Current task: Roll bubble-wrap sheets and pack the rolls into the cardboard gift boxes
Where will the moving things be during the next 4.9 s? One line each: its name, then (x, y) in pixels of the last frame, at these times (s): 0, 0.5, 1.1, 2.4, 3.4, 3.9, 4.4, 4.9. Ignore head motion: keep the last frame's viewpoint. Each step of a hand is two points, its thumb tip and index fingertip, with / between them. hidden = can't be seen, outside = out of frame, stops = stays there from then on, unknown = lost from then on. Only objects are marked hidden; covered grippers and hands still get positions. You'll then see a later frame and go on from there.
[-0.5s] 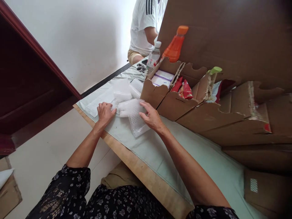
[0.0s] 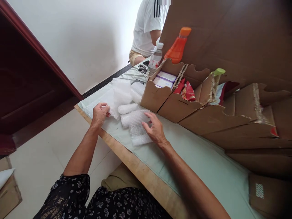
short bubble-wrap sheet: (141, 129) (155, 127) (181, 157) (220, 208) (203, 185) (197, 187) (193, 182) (201, 188)
left hand: (109, 107)/(108, 106) (111, 113)/(109, 105) (126, 122)/(129, 117) (193, 178)/(191, 169) (192, 194)/(198, 177) (187, 189)/(193, 176) (178, 178)/(181, 161) (178, 182)/(182, 171)
right hand: (143, 121)/(143, 113) (170, 118)/(171, 117) (213, 160)/(209, 156) outside (217, 206)/(213, 188) (208, 199)/(206, 181) (211, 199)/(215, 185) (229, 216)/(221, 199)

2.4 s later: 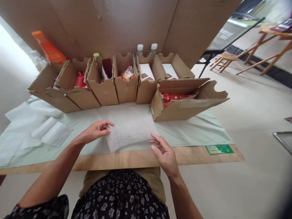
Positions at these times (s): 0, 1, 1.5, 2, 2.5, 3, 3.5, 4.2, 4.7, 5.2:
short bubble-wrap sheet: (132, 134) (126, 130) (124, 134) (127, 133) (129, 132) (121, 133) (117, 131) stops
left hand: (111, 131)/(114, 127) (121, 140)/(122, 128) (117, 140)/(120, 130) (117, 138)/(115, 127) (115, 141)/(117, 132) (107, 137)/(108, 129) (110, 141)/(114, 138) (112, 139)/(113, 129) (113, 146)/(116, 139) (114, 139)/(114, 132)
right hand: (152, 144)/(150, 134) (133, 134)/(131, 127) (128, 135)/(126, 126) (137, 133)/(137, 123) (142, 133)/(140, 128) (133, 123)/(132, 123) (129, 154)/(121, 141) (128, 135)/(126, 128) (124, 139)/(119, 139) (124, 140)/(120, 138)

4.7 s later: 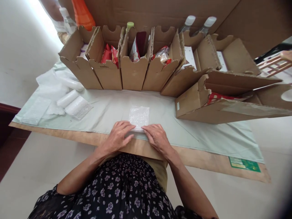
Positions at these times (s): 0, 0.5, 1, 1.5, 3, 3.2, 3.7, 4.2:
short bubble-wrap sheet: (139, 119) (139, 119) (139, 120) (139, 128) (220, 107) (218, 108) (231, 107) (231, 107)
cardboard box with red snack packets: (230, 100) (230, 100) (230, 100) (230, 100) (239, 107) (238, 106) (237, 100) (236, 104)
left hand: (132, 134)/(136, 127) (134, 127)/(134, 120) (132, 121)/(132, 116) (137, 129)/(135, 128) (216, 117)/(223, 120) (215, 116)/(223, 120) (201, 110)/(218, 97) (202, 129)/(197, 101)
right hand: (143, 130)/(138, 128) (143, 130)/(139, 127) (143, 128)/(139, 123) (144, 134)/(142, 126) (247, 102)/(241, 108) (232, 102)/(237, 108) (270, 92)/(258, 92) (248, 120)/(251, 111)

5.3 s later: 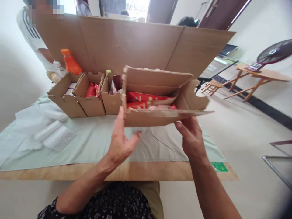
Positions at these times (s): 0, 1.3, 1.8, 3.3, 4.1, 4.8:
short bubble-wrap sheet: (160, 108) (202, 135) hidden hidden hidden hidden
long bubble-wrap sheet: (60, 138) (60, 138) (60, 138) (60, 138) (70, 134) (71, 141)
cardboard box with red snack packets: (160, 100) (204, 127) (196, 107) hidden hidden (193, 95)
cardboard box with white carton: (173, 90) (173, 90) (173, 90) (173, 90) (173, 90) (170, 96)
left hand: (137, 133)/(129, 109) (184, 155)/(181, 133) (177, 145)/(180, 132) (95, 155)/(100, 149) (88, 158)/(93, 154) (106, 154)/(109, 152)
right hand: (172, 120)/(174, 110) (191, 148)/(194, 142) (192, 121)/(192, 116) (101, 138)/(97, 135) (78, 129)/(79, 129) (172, 102)/(170, 97)

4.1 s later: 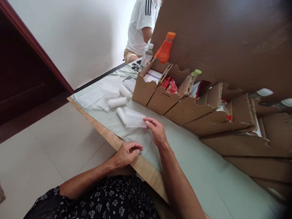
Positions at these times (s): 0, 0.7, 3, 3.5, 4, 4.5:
long bubble-wrap sheet: (132, 117) (132, 124) stops
cardboard box with white carton: (271, 167) outside outside outside outside outside
left hand: (140, 151)/(144, 150) (157, 162)/(158, 161) (205, 198)/(213, 188) (227, 157)/(237, 156) (227, 167)/(240, 161) (186, 193)/(199, 193)
right hand: (146, 121)/(143, 119) outside unknown

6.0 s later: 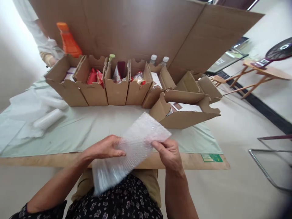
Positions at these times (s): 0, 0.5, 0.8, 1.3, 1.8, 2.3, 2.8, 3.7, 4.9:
long bubble-wrap sheet: (130, 149) (146, 130) (134, 136) (133, 138) (132, 139) (133, 139) (122, 137) (118, 130) (116, 131)
left hand: (124, 154)/(124, 152) (104, 145)/(100, 146) (100, 126)/(102, 123) (117, 145)/(120, 135) (115, 149)/(116, 136) (108, 140)/(110, 132) (99, 146)/(101, 137) (108, 157)/(109, 149) (109, 148)/(112, 143)
right hand: (151, 142)/(149, 140) (169, 126)/(168, 127) (158, 142)/(159, 143) (125, 142)/(122, 133) (154, 145)/(157, 137) (162, 142)/(164, 140) (146, 126)/(143, 125) (123, 147)/(122, 141) (127, 149)/(124, 144)

